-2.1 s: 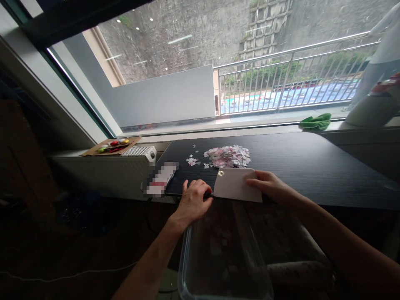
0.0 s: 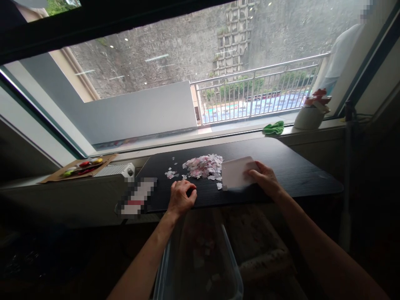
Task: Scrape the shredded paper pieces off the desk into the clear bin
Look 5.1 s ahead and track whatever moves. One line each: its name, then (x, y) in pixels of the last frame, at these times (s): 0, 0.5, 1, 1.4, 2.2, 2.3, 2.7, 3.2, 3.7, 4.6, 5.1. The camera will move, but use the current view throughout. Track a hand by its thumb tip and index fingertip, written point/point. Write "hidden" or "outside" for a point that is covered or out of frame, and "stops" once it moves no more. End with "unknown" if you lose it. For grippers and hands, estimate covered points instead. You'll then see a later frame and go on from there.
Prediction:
pale pink plastic scraper card: (239, 172) (240, 171) (239, 171) (238, 178) (241, 177) (241, 179) (241, 181) (240, 181) (241, 166) (237, 168) (241, 168)

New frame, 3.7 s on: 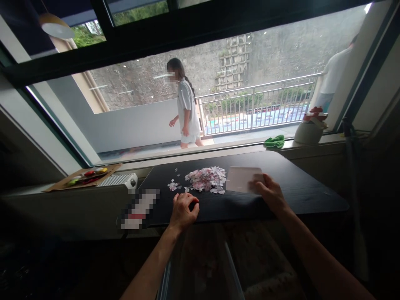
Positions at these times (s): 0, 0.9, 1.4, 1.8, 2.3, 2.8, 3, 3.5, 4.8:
pale pink plastic scraper card: (244, 180) (239, 182) (244, 181) (245, 186) (244, 191) (242, 195) (242, 196) (257, 188) (229, 181)
right hand: (253, 181)/(252, 178) (246, 184)/(248, 180) (255, 183)/(253, 179) (256, 183)/(252, 180) (254, 184)/(250, 184) (252, 187)/(248, 186) (253, 186)/(248, 186) (267, 183)/(264, 182) (236, 180)/(237, 179)

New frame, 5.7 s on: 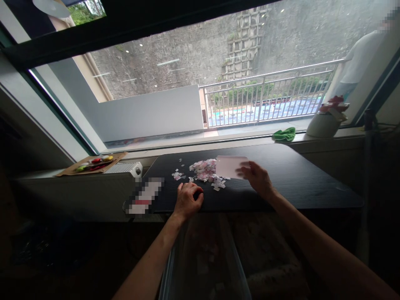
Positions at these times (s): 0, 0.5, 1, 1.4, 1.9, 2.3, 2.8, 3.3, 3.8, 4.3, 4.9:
pale pink plastic scraper card: (233, 167) (227, 157) (224, 161) (232, 168) (248, 165) (227, 162) (236, 168) (230, 165) (216, 170) (224, 172) (224, 177)
pile of shredded paper pieces: (208, 171) (210, 171) (213, 172) (215, 172) (219, 172) (218, 175) (216, 174) (213, 175) (212, 178) (209, 175) (208, 175)
right hand: (240, 167)/(240, 165) (235, 156)/(230, 153) (233, 157)/(229, 157) (244, 165)/(243, 163) (258, 165)/(255, 162) (237, 162)/(233, 160) (245, 166)/(242, 164) (237, 167)/(235, 164) (228, 168)/(224, 166) (234, 172)/(231, 170) (234, 177)/(231, 174)

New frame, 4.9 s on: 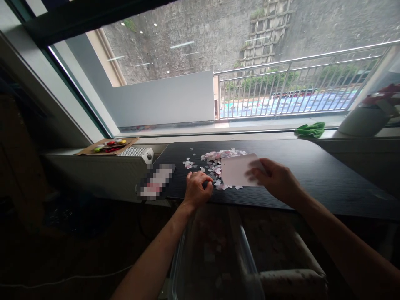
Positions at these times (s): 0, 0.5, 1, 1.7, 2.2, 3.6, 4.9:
pale pink plastic scraper card: (240, 170) (243, 172) (245, 167) (272, 178) (268, 182) (237, 170) (243, 183)
pile of shredded paper pieces: (221, 167) (221, 166) (222, 165) (229, 167) (229, 165) (220, 163) (228, 161)
right hand: (251, 171)/(248, 168) (256, 171)/(252, 167) (256, 169)/(253, 167) (282, 176)/(280, 174) (277, 180)/(277, 178) (244, 171)/(245, 168) (251, 183)/(251, 180)

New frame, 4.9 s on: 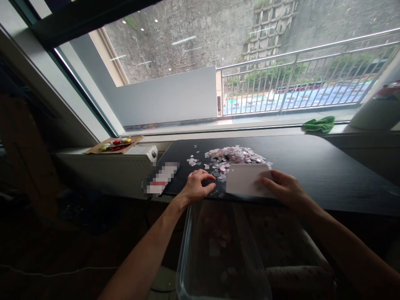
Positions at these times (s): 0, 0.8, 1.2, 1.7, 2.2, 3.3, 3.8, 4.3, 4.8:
pale pink plastic scraper card: (248, 180) (240, 184) (241, 182) (245, 174) (247, 175) (243, 180) (238, 183) (247, 172) (247, 176)
left hand: (213, 186)/(216, 182) (210, 202)/(217, 184) (210, 203)/(217, 184) (209, 184)/(214, 180) stops
right hand: (257, 180)/(256, 177) (249, 181)/(246, 179) (254, 178)/(251, 175) (252, 173)/(254, 172) (257, 175)/(258, 174) (252, 179)/(251, 176) (246, 180)/(245, 178) (255, 174)/(256, 172) (257, 177)/(258, 177)

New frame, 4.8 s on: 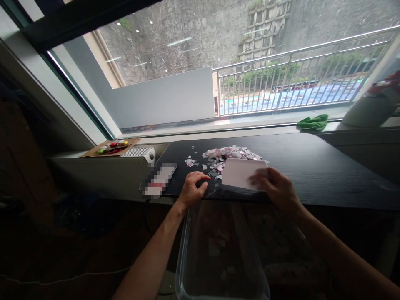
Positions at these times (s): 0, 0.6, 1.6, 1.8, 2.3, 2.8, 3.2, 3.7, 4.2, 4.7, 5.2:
pale pink plastic scraper card: (244, 174) (245, 179) (242, 179) (243, 178) (241, 181) (241, 179) (242, 178) (237, 166) (237, 174) (241, 171) (243, 170)
left hand: (205, 183)/(211, 180) (205, 183)/(210, 180) (206, 185)/(212, 184) (210, 193)/(215, 190) (213, 199)/(216, 195) (213, 198)/(215, 198) (210, 203)/(214, 206) (207, 184)/(211, 183) (205, 182)/(209, 181) stops
right hand: (254, 176)/(255, 175) (257, 178)/(255, 177) (251, 177)/(251, 175) (251, 178)/(250, 175) (251, 180)/(248, 178) (252, 178)/(249, 176) (253, 176)/(250, 174) (245, 169)/(245, 168) (247, 174)/(246, 174) (251, 172)/(250, 171) (253, 173)/(252, 170)

